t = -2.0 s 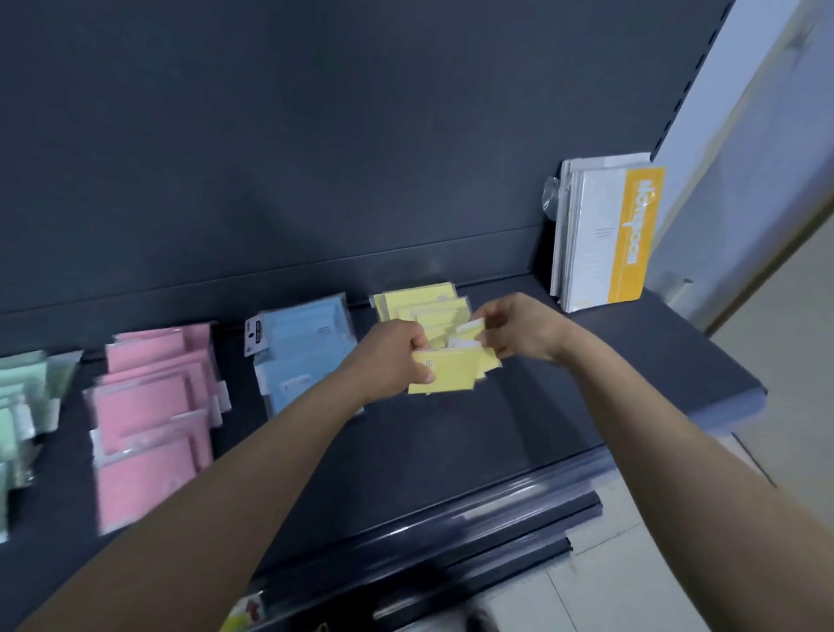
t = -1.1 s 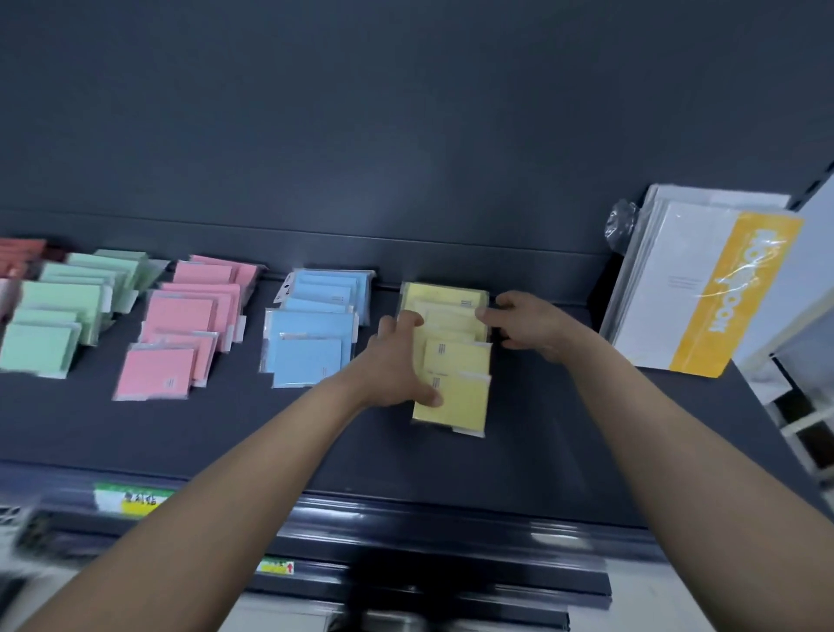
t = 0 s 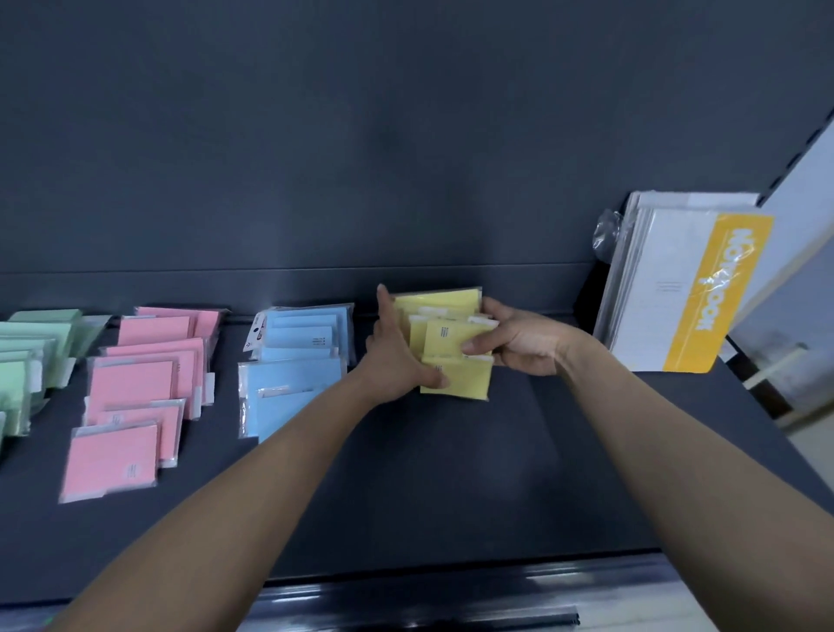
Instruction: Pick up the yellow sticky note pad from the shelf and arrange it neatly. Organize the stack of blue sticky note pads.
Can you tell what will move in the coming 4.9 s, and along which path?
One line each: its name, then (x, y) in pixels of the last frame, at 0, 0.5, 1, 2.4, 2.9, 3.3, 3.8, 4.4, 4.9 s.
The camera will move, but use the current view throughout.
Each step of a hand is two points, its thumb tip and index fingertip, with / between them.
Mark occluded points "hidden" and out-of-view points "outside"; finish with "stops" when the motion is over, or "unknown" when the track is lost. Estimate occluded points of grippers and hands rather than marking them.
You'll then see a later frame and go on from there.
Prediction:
stack of yellow sticky note pads: (446, 335) (443, 339) (446, 343) (438, 328) (436, 321) (439, 319) (440, 313) (434, 305) (434, 305)
yellow sticky note pad: (459, 379) (455, 383) (456, 378) (445, 363) (442, 350) (445, 352) (446, 342) stops
left hand: (455, 386)/(378, 282) (448, 387)/(376, 291) (448, 379)/(397, 287) (430, 370)/(377, 289) (429, 347)/(395, 288) (434, 349)/(394, 288) (434, 340)/(382, 283) (390, 306)/(366, 247) (284, 422)/(260, 332)
right hand: (462, 356)/(446, 311) (457, 362)/(442, 316) (464, 293)/(454, 306) (453, 371)/(469, 294) (448, 358)/(463, 294) (449, 357)/(464, 295) (451, 352)/(471, 290) (460, 289)/(463, 239) (310, 335)/(323, 323)

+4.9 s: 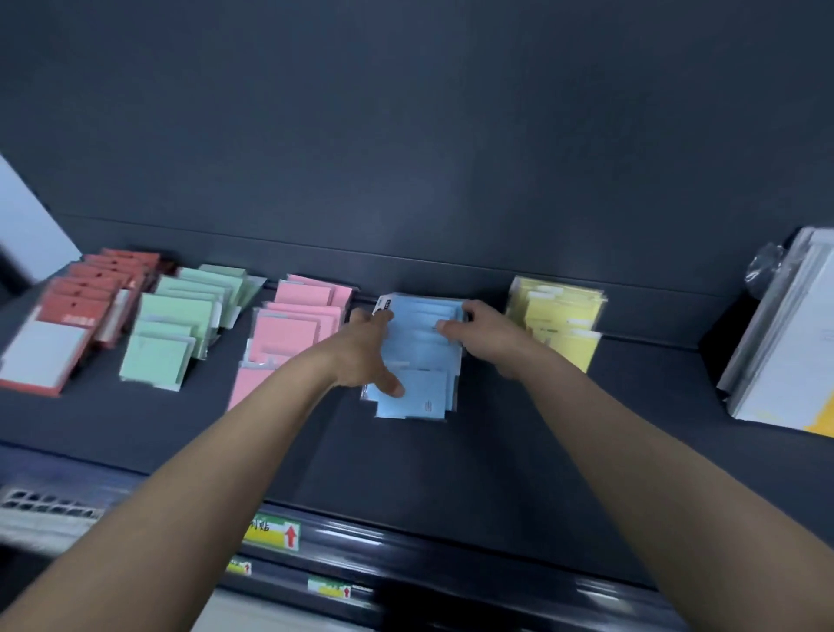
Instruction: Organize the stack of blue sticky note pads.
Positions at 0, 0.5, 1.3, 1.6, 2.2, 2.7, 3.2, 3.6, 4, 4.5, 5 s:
blue sticky note pad: hidden hidden hidden hidden (441, 306) (426, 311) (426, 298) (421, 310) (422, 314) (426, 320) (422, 308)
left hand: (404, 393)/(391, 311) (399, 382)/(395, 318) (385, 374)/(385, 324) (384, 377)/(384, 327) (378, 387)/(388, 338) (380, 370)/(384, 323) (386, 364)/(388, 330) (388, 364)/(404, 321) (382, 376)/(383, 348) (379, 365)/(384, 341) (380, 353)/(378, 304)
right hand: (435, 321)/(443, 313) (433, 310)/(452, 315) (426, 322)/(449, 317) (421, 329)/(433, 328) (454, 277)/(463, 266) (441, 313)/(438, 309) (442, 297)/(441, 295) (437, 320)/(436, 309) (434, 308)/(427, 302) (427, 340)/(428, 332) (429, 306)/(430, 299)

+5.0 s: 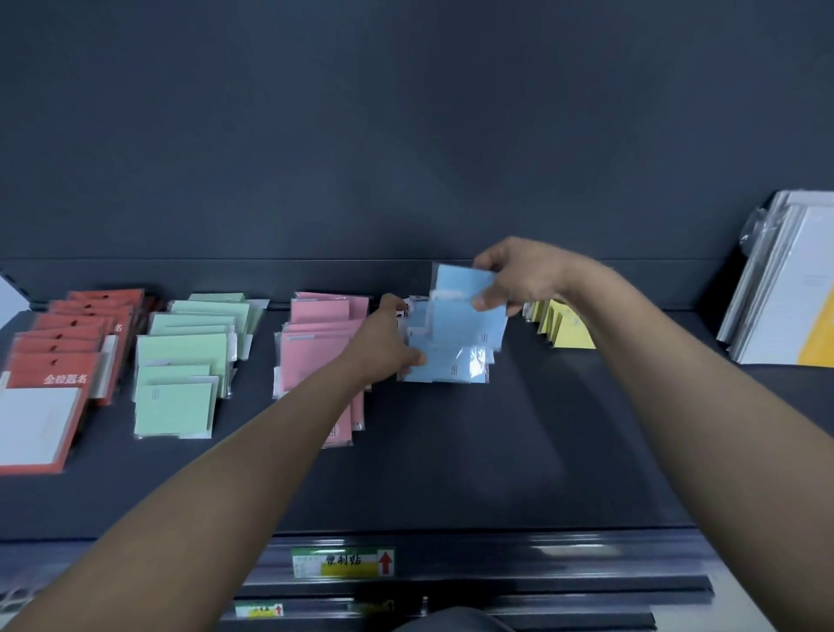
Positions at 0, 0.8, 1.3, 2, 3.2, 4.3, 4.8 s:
stack of blue sticky note pads: (447, 354) (454, 350) (450, 347) (449, 347) (445, 359) (451, 350) (451, 328)
blue sticky note pad: (468, 308) (467, 274) (453, 320) (448, 317) (467, 306) hidden hidden
left hand: (422, 359)/(408, 310) (443, 378)/(424, 322) (436, 368)/(416, 328) (429, 370)/(417, 338) (423, 378)/(420, 333) (447, 390)/(427, 308) (452, 372)/(394, 281)
right hand: (475, 304)/(475, 298) (488, 263)/(481, 270) (458, 316)/(460, 318) (445, 322)/(458, 323) (481, 287)/(478, 286) (460, 294)/(466, 303) (467, 297)/(454, 300)

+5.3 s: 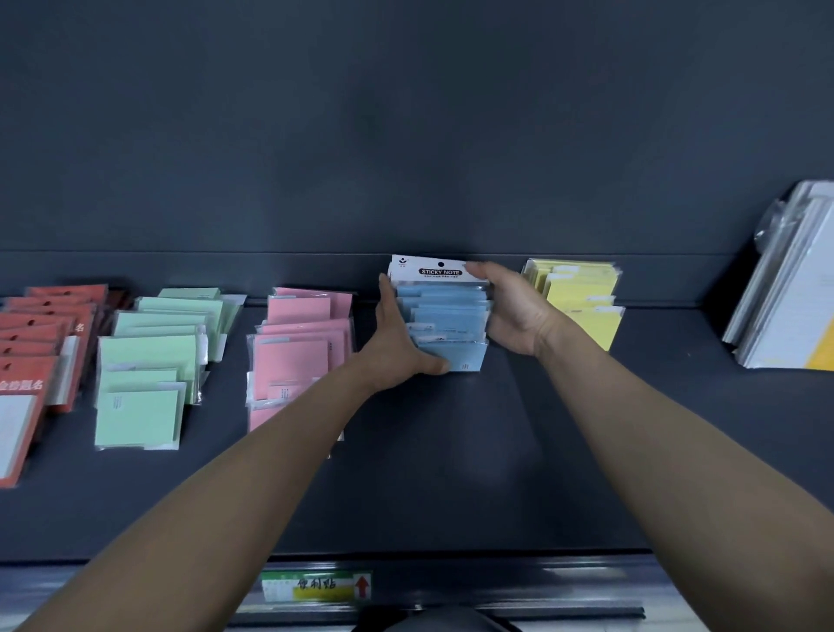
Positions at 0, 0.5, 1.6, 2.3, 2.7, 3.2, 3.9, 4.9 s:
blue sticky note pad: hidden hidden hidden (452, 280) (451, 280) (473, 237) (474, 275) (478, 272)
left hand: (449, 368)/(377, 279) (445, 357)/(402, 284) (437, 355)/(429, 273) (440, 345)/(423, 286) (442, 347)/(420, 286) (440, 340)/(419, 280) (438, 350)/(418, 300) (432, 349)/(415, 307)
right hand: (460, 268)/(439, 279) (455, 341)/(447, 286) (464, 287)/(481, 255) (475, 289)/(475, 292) (478, 281)/(474, 288) (521, 216)/(506, 219) (518, 255)/(502, 256) (525, 258)/(509, 251)

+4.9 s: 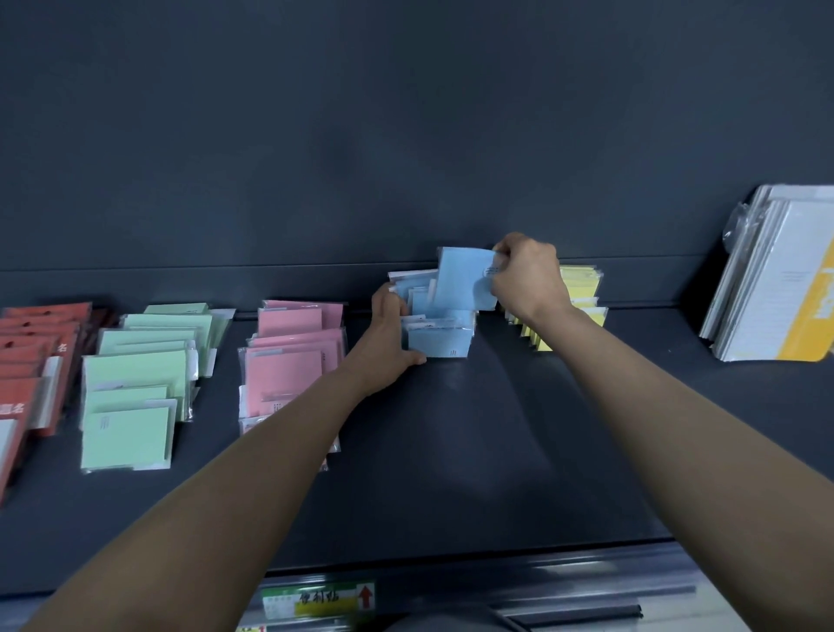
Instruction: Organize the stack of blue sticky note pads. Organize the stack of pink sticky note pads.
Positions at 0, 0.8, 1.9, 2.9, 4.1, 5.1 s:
stack of blue sticky note pads: (434, 323) (441, 312) (448, 311) stops
stack of pink sticky note pads: (289, 365) (289, 365) (289, 365) (289, 365) (299, 376) (304, 332)
pink sticky note pad: hidden hidden hidden hidden (226, 460) (240, 384)
left hand: (424, 355)/(406, 315) (443, 352)/(379, 273) (457, 345)/(400, 287) (438, 339)/(404, 287) (280, 444)/(262, 327) (302, 386)/(227, 287)
right hand: (511, 263)/(496, 257) (452, 257)/(471, 280) (473, 343)/(472, 287) (480, 315)/(487, 276) (301, 334)/(344, 311) (306, 308)/(325, 297)

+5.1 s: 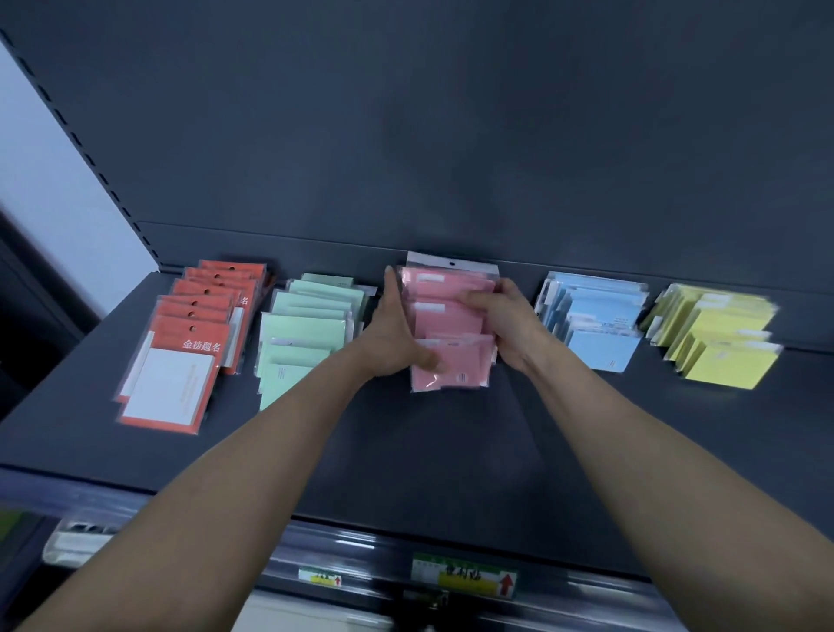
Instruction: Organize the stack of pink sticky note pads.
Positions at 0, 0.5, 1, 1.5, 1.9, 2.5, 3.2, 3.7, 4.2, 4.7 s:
stack of pink sticky note pads: (448, 321) (455, 316) (453, 314) (448, 316) (450, 314) (449, 316) (449, 308) (449, 310) (449, 314) (461, 304)
pink sticky note pad: (451, 365) (480, 364) (404, 372) (396, 401) stops
pink sticky note pad: hidden hidden hidden (445, 298) (446, 299) (412, 258) (424, 405) stops
pink sticky note pad: hidden hidden hidden hidden hidden hidden hidden (435, 284) (437, 284) (383, 254)
left hand: (450, 372)/(384, 268) (453, 370)/(427, 287) (420, 289)/(414, 291) (406, 315)/(436, 304) (426, 307)/(428, 299) (377, 255)/(376, 246) (399, 317)/(398, 312) (414, 295)/(411, 262) (409, 290)/(398, 278) (356, 240)/(359, 240)
right hand: (456, 298)/(469, 289) (467, 356)/(488, 280) (456, 363)/(478, 294) (455, 367)/(473, 296) (456, 369)/(465, 299) (452, 342)/(468, 304) (464, 345)/(469, 308) (463, 350)/(462, 301) (456, 342)/(467, 292) (459, 325)/(477, 287)

